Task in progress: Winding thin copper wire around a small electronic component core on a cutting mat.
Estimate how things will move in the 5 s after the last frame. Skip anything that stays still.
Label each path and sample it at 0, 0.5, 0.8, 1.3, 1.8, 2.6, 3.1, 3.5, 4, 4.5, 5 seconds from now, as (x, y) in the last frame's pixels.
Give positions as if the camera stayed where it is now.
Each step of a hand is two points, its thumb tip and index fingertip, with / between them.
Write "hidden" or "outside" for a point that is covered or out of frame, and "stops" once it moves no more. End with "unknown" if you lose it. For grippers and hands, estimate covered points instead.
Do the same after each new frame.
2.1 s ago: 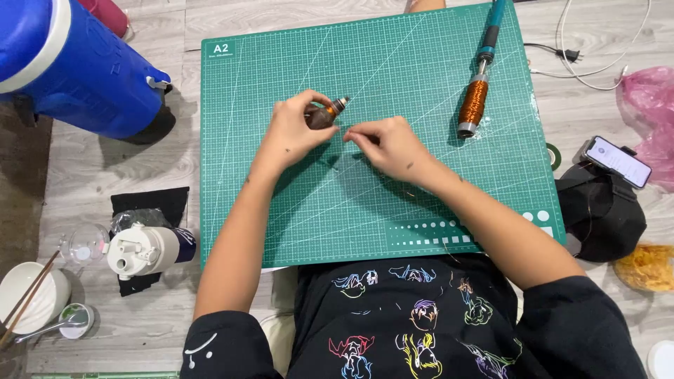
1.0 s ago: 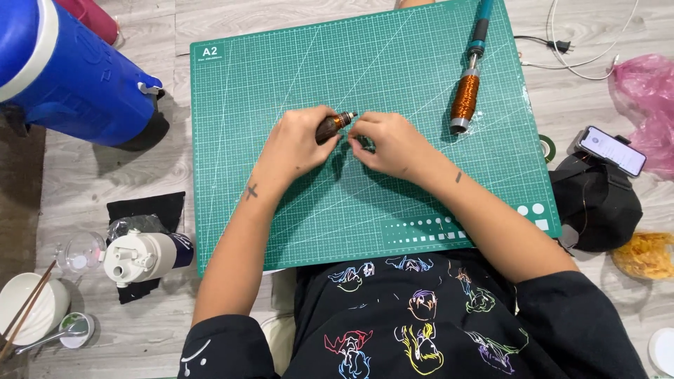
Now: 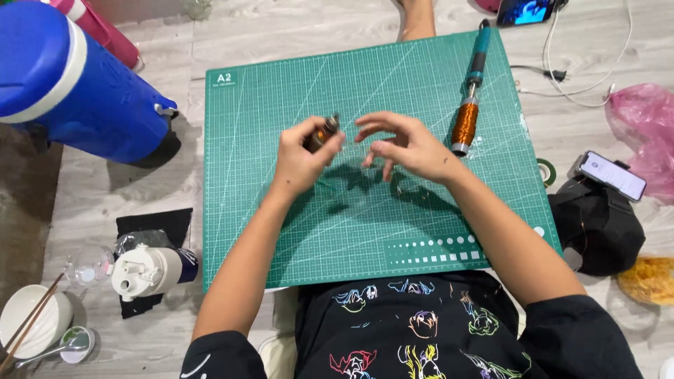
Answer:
dark tool wound with copper wire: (320, 136) (295, 114) (281, 111) (223, 98) (236, 99) (265, 102) (259, 101) stops
thin copper wire strand: (354, 138) (340, 126) (324, 116) (321, 110) (312, 121) (319, 125) (316, 124) (315, 124) (317, 125) (317, 126) (316, 121)
left hand: (343, 136)/(338, 133) (306, 103)/(311, 110) (290, 93)/(292, 95) (234, 79)/(238, 88) (248, 79)/(251, 88) (277, 88)/(280, 95) (270, 88)/(273, 91) (266, 86)/(270, 92) (272, 88)/(274, 92) (273, 89)/(274, 94) (268, 87)/(271, 92)
right hand: (372, 144)/(356, 120) (372, 143)/(366, 100) (360, 138)/(371, 82) (391, 128)/(385, 124) (373, 166)/(361, 163) (346, 172)/(334, 145) (347, 159)/(334, 154) (351, 168)/(334, 154) (351, 167)/(336, 157) (365, 172)/(332, 170) (354, 148)/(347, 148)

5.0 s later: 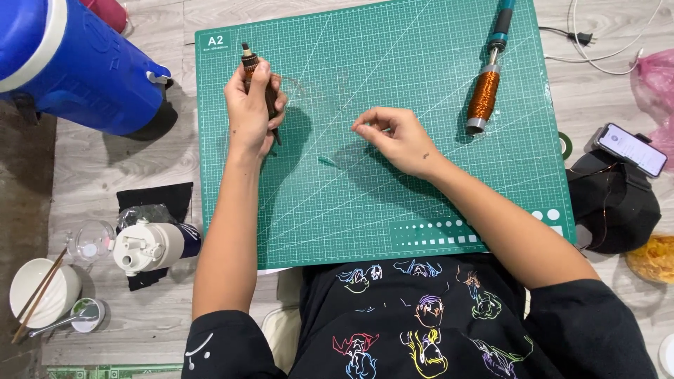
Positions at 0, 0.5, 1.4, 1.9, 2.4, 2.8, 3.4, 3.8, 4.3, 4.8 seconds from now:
dark tool wound with copper wire: (253, 78) (237, 74) (276, 88) (305, 100) (293, 91) (294, 92) (329, 111) (333, 113) (335, 121) (339, 123)
thin copper wire strand: (318, 100) (315, 74) (327, 103) (346, 119) (339, 117) (347, 144) (362, 154) (359, 149) (361, 148) (364, 145)
left hand: (266, 62)/(270, 68) (253, 57)/(255, 66) (298, 77)/(296, 83) (330, 96)/(324, 97) (312, 79)/(313, 87) (312, 83)/(314, 85) (345, 107)/(344, 115) (349, 109)/(348, 115) (358, 123)/(348, 128) (359, 125)/(351, 128)
right hand: (359, 131)/(351, 130) (384, 109)/(384, 70) (386, 105)/(377, 75) (357, 134)/(364, 124) (359, 139)/(348, 136) (362, 135)/(375, 77) (371, 113)/(367, 104) (391, 96)/(388, 95) (429, 64)/(416, 83) (427, 71)/(407, 49)

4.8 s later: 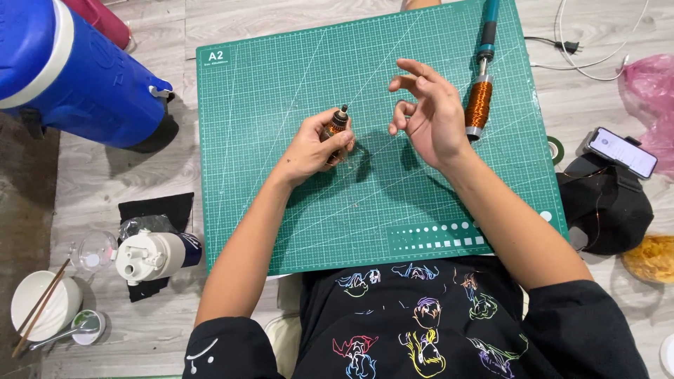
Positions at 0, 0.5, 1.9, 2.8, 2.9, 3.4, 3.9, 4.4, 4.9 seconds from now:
dark tool wound with copper wire: (336, 132) (336, 132) (284, 105) (247, 91) (241, 90) (235, 88) stops
thin copper wire strand: (360, 153) (357, 159) (331, 114) (334, 103) (334, 101) (335, 101) (334, 101) (333, 104) (325, 113)
left hand: (355, 133)/(347, 136) (354, 145)/(353, 136) (301, 90)/(298, 95) (265, 79)/(262, 84) (259, 77)/(257, 82) (253, 76)/(251, 78) stops
right hand: (418, 81)/(399, 60) (408, 88)/(393, 90) (362, 128)/(349, 108) (405, 106)/(423, 134) (415, 101)/(435, 127) (451, 70)/(459, 97) (433, 71)/(422, 73) (428, 82)/(421, 81) (397, 108)/(392, 106)

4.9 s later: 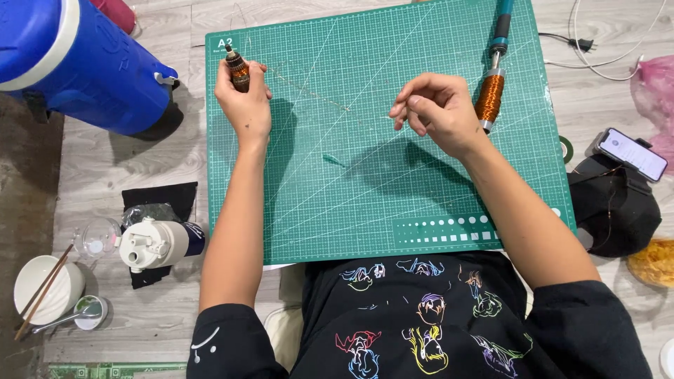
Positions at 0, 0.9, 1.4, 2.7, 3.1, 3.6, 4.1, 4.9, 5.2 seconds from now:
dark tool wound with copper wire: (239, 73) (237, 73) (237, 73) (238, 73) (238, 72) (238, 73) (233, 74) (276, 85) (282, 85)
thin copper wire strand: (332, 103) (328, 101) (328, 97) (329, 100) (330, 96) (332, 97) (346, 83) (333, 103) (334, 106)
left hand: (256, 62)/(254, 66) (253, 61)/(251, 66) (254, 60)/(253, 66) (254, 60)/(254, 67) (255, 61)/(254, 64) (255, 61)/(252, 64) (249, 61)/(246, 65) (293, 73)/(287, 76) (299, 73)/(293, 74)
right hand: (406, 100)/(400, 97) (392, 112)/(399, 116) (385, 122)/(405, 126) (398, 94)/(386, 90) (408, 97)/(395, 99) (423, 97)/(412, 99) (471, 65)/(482, 33) (386, 109)/(371, 94) (359, 127)/(350, 117)

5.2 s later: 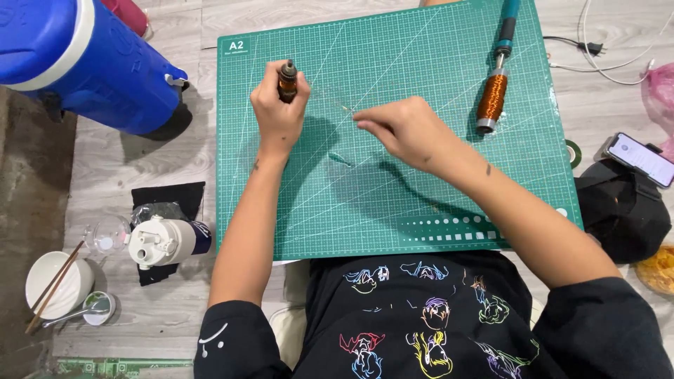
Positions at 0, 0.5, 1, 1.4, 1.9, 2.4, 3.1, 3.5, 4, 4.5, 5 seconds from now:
dark tool wound with copper wire: (288, 84) (244, 74) (245, 74) (268, 87) (311, 101) (333, 104) (306, 92) (308, 97) (312, 102) (310, 122) (308, 141)
thin copper wire strand: (339, 105) (336, 115) (366, 132) (345, 111) (347, 112) (356, 106) hidden hidden hidden hidden (375, 111)
left hand: (305, 72)/(298, 73) (258, 62)/(256, 70) (258, 60)/(259, 70) (289, 73)/(283, 76) (340, 106)/(331, 100) (354, 99)/(353, 101) (314, 91)/(316, 99) (312, 101)/(301, 101) (319, 107)/(299, 87) (363, 111)/(362, 94) (367, 110)/(376, 107)
right hand: (363, 126)/(355, 116) (431, 174)/(412, 171) (524, 230)/(504, 223) (477, 179)/(464, 163) (363, 118)/(366, 91) (368, 108)/(360, 99) (378, 118)/(382, 120) (372, 126)/(372, 128) (380, 118)/(384, 116) (381, 112)/(386, 110) (382, 113)/(384, 92)

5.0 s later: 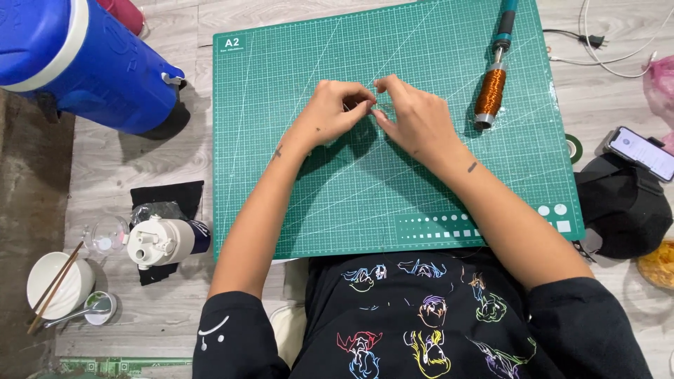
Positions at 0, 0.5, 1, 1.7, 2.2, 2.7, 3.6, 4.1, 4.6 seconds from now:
dark tool wound with copper wire: (307, 138) (305, 157) stops
thin copper wire strand: (373, 107) (371, 106) (368, 108) (363, 105) (366, 97) (371, 93) (367, 97) (368, 98) (368, 105)
left hand: (365, 107)/(374, 103) (361, 105)/(360, 85) (364, 105)/(368, 73) (362, 86)/(364, 88) (362, 84)/(357, 83) (366, 90)/(369, 81) (359, 83)/(363, 83) (346, 91)/(359, 85) (334, 100)/(372, 49)
right hand: (380, 110)/(382, 88) (382, 113)/(378, 90) (376, 115)/(378, 104) (371, 116)/(371, 105) (377, 110)/(370, 99) (378, 112)/(373, 84) (379, 111)/(371, 94) stops

